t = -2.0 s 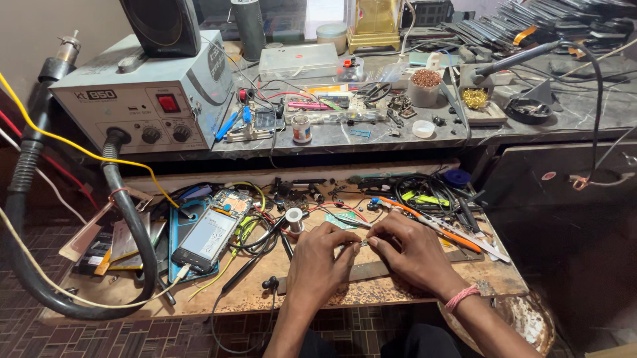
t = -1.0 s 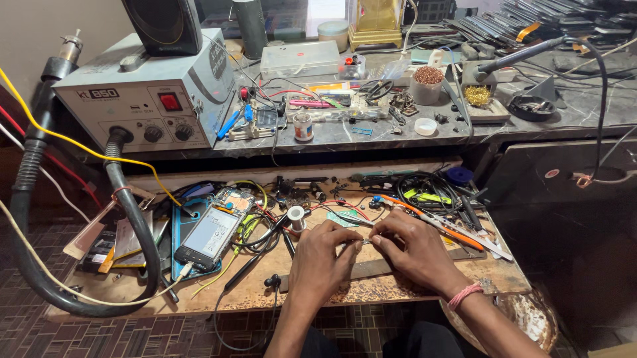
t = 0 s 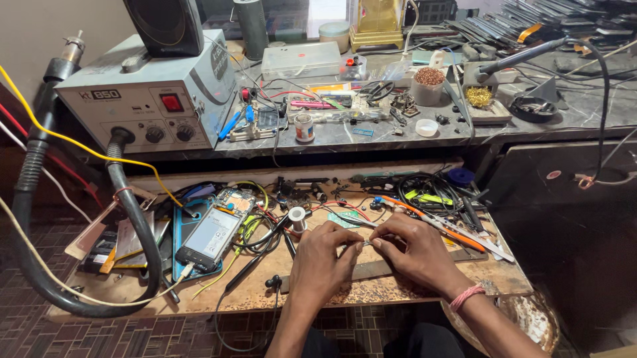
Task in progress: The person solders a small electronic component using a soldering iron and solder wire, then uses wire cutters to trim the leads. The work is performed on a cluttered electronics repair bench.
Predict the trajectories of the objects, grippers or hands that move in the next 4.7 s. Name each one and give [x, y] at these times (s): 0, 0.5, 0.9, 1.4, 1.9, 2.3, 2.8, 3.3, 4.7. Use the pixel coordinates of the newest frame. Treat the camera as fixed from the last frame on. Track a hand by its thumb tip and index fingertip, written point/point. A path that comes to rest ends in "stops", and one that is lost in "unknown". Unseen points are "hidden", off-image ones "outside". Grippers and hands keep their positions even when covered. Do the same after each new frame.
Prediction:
small silver circuit strip: hidden hidden hidden hidden [346, 234] [350, 233] [352, 230] [341, 226] [361, 231]
left hand: [362, 248]/[358, 243] [362, 246]/[358, 240] [361, 248]/[357, 241] [362, 247]/[359, 241] [329, 217]/[330, 218] [348, 236]/[344, 233] [350, 233]/[344, 231] [334, 222]/[335, 225] [353, 240]/[354, 243]

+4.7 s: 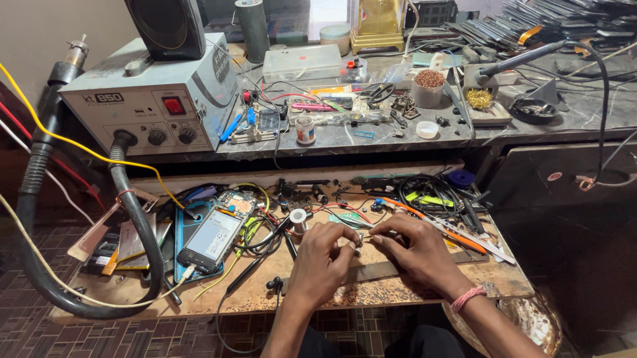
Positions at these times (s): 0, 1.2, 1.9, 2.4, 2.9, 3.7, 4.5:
left hand: [352, 243]/[353, 246] [353, 254]/[350, 251] [361, 250]/[359, 244] stops

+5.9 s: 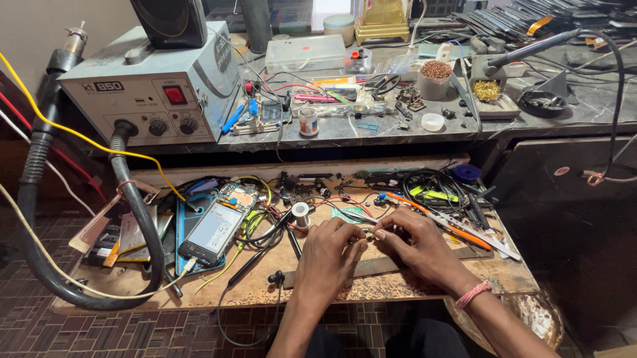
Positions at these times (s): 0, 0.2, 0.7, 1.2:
right hand: [379, 234]/[380, 230] [377, 237]/[379, 232] [378, 240]/[379, 232] [372, 245]/[377, 235]

